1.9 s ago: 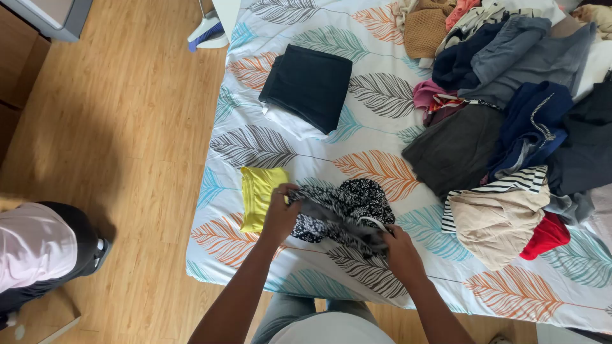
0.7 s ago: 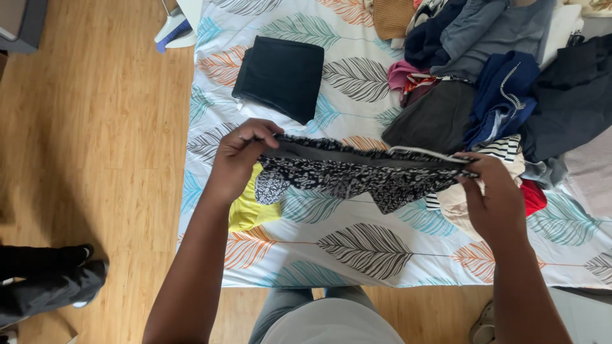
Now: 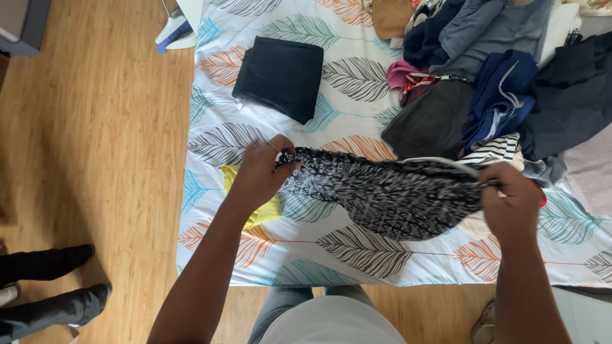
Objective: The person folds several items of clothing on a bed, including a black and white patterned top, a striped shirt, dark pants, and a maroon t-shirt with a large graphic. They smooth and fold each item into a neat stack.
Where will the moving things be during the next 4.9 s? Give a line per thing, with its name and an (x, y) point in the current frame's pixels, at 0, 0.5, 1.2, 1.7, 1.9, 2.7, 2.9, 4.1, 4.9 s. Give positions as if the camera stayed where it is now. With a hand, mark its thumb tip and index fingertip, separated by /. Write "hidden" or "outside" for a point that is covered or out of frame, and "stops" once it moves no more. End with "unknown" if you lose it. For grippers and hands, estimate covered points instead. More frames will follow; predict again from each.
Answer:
black and white patterned shorts: (387, 191) (366, 196) (383, 191) (370, 198) (360, 204) (455, 211) (448, 220) (338, 255) (339, 259)
left hand: (298, 166)/(292, 157) (297, 165)/(287, 156) (350, 184)/(363, 182) (363, 204)/(367, 192) (352, 193)/(360, 179) (411, 197)/(421, 194) (404, 227)/(411, 229) (293, 288)/(304, 278) (321, 258)/(316, 253)
right hand: (492, 193)/(482, 180) (444, 200)/(466, 203) (399, 186)/(415, 184) (375, 201)/(398, 166) (387, 206)/(396, 192) (487, 231)/(494, 215) (448, 281)/(465, 265) (354, 323)/(352, 313) (363, 281)/(363, 276)

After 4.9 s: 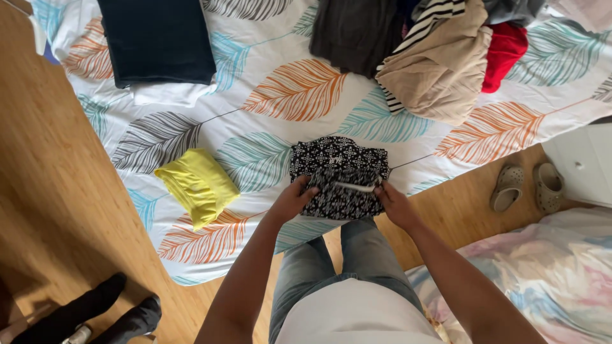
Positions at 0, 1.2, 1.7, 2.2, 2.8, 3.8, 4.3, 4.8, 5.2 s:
black and white patterned shorts: (339, 180) (325, 180) (327, 191) (316, 200) (293, 202) (165, 240) (166, 236) (184, 234) (180, 231)
folded yellow garment: (198, 185) (198, 185) (198, 185) (154, 189) (134, 167) stops
left hand: (317, 189)/(313, 184) (303, 183)/(300, 182) (218, 194)/(231, 196) (160, 192)/(165, 188) (177, 196)/(184, 193) (184, 226)/(182, 221) (235, 230)/(203, 209) (231, 234)/(215, 204) (230, 212)/(204, 202)
right hand: (372, 190)/(373, 184) (371, 180)/(382, 175) (366, 186)/(393, 180) (371, 191)/(369, 185) (356, 188)/(358, 182) (233, 203)/(242, 188) (253, 225)/(225, 208) (269, 217)/(246, 205) (342, 172)/(337, 157)

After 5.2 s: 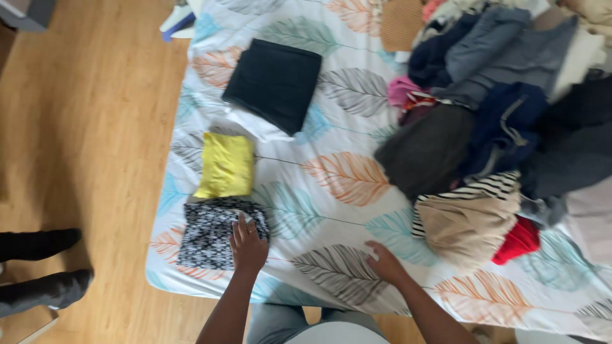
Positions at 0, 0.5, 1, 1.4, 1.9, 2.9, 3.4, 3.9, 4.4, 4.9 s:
black and white striped garment: (483, 187) (473, 182) (441, 189) (405, 221) (335, 241) (332, 260) (334, 258) (349, 240) (330, 233) (314, 224)
beige garment: (467, 227) (467, 222) (458, 225) (481, 245) (405, 248) (390, 242) (387, 249) (399, 252) (390, 248) (500, 237)
left hand: (263, 242)/(251, 222) (316, 253)/(305, 236) (330, 266)/(320, 256) (358, 270)/(346, 247) (327, 266)/(324, 260) (332, 253)/(328, 256) (336, 241)/(339, 246) (341, 252)/(335, 234) (306, 215)/(307, 211) (286, 199)/(289, 195)
right hand: (367, 258)/(366, 244) (492, 194)/(535, 192) (455, 207)/(467, 200) (406, 249)/(412, 246) (346, 261)/(340, 254) (350, 267)/(349, 241) (344, 275)/(341, 242) (365, 237)/(359, 233) (380, 233)/(386, 228) (580, 250)/(605, 255)

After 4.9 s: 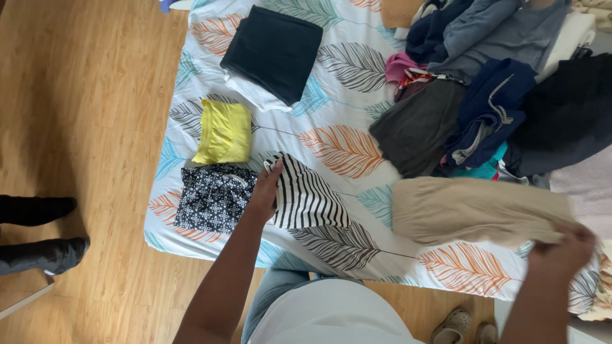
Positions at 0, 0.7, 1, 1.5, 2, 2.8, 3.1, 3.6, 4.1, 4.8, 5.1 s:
black and white striped garment: (306, 196) (339, 197) (333, 205) (373, 141) (333, 158) (342, 147) (368, 112) (355, 148) (332, 105) (335, 163) (337, 164)
beige garment: (483, 212) (496, 215) stops
left hand: (280, 164)/(283, 163) (338, 200)/(339, 175) (345, 193)/(345, 180) (276, 115)/(269, 111) (276, 182)/(272, 178) (289, 152)/(282, 148) (282, 92)/(277, 77) (366, 132)/(363, 111) (280, 60)/(279, 57) (280, 176)/(268, 171) (285, 156)/(280, 158)
right hand: (557, 225)/(579, 231) (345, 209)/(361, 163) (344, 190)/(352, 173) (464, 153)/(482, 144) (403, 215)/(393, 199) (401, 188)/(413, 189) (446, 122)/(456, 120) (362, 124)/(367, 111) (406, 128)/(414, 124) (384, 201)/(384, 199) (388, 178)/(392, 172)

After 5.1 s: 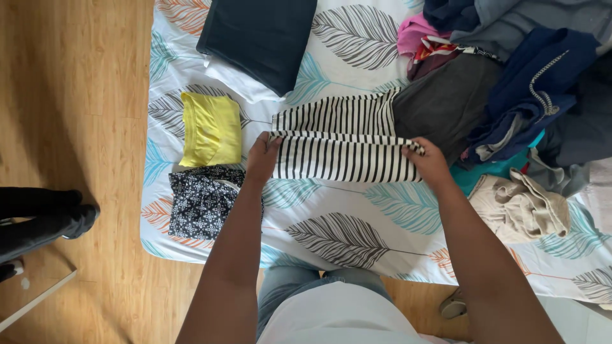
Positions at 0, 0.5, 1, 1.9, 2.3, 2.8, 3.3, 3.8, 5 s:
black and white striped garment: (341, 141) (337, 187) (339, 183) (334, 169) (331, 164) (336, 144) (321, 148) (344, 104) (342, 173)
left hand: (282, 137)/(277, 138) (290, 184)/(286, 184) (286, 152)/(281, 149) (312, 174)/(306, 148) (289, 167)/(262, 145) (287, 124)/(287, 106) (300, 148)/(283, 163) (307, 92)/(305, 93) (306, 182)/(298, 169)
right hand: (399, 153)/(403, 145) (370, 208)/(377, 204) (394, 170)/(402, 165) (350, 179)/(366, 150) (350, 165)/(355, 131) (339, 143)/(353, 115) (339, 135)/(347, 133) (378, 104)/(386, 87) (364, 192)/(370, 190)

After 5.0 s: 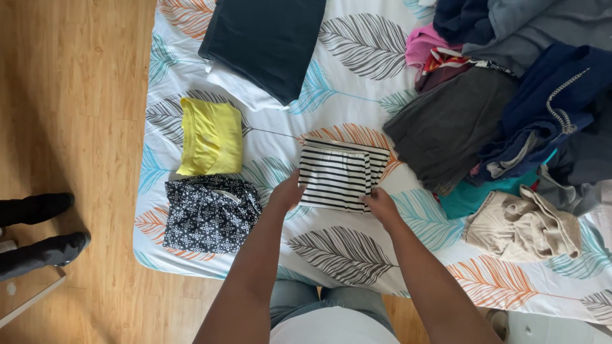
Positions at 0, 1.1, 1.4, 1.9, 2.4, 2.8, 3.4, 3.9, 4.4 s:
black and white striped garment: (339, 176) (334, 164) (339, 164) (336, 174) (328, 188) (321, 210) (310, 220) (309, 186) (282, 151)
left hand: (303, 185)/(295, 172) (307, 181)/(307, 154) (315, 178)/(291, 150) (308, 167)/(299, 173) (293, 173)/(293, 172) (288, 193)/(283, 190) (277, 208)/(274, 201) (270, 186)/(267, 175) (284, 184)/(270, 190)
right hand: (361, 195)/(368, 193) (343, 182)/(353, 158) (351, 178)/(382, 167) (361, 171)/(357, 166) (362, 185)/(363, 183) (344, 223)/(348, 209) (332, 234)/(341, 221) (347, 187)/(352, 177) (313, 176)/(330, 167)

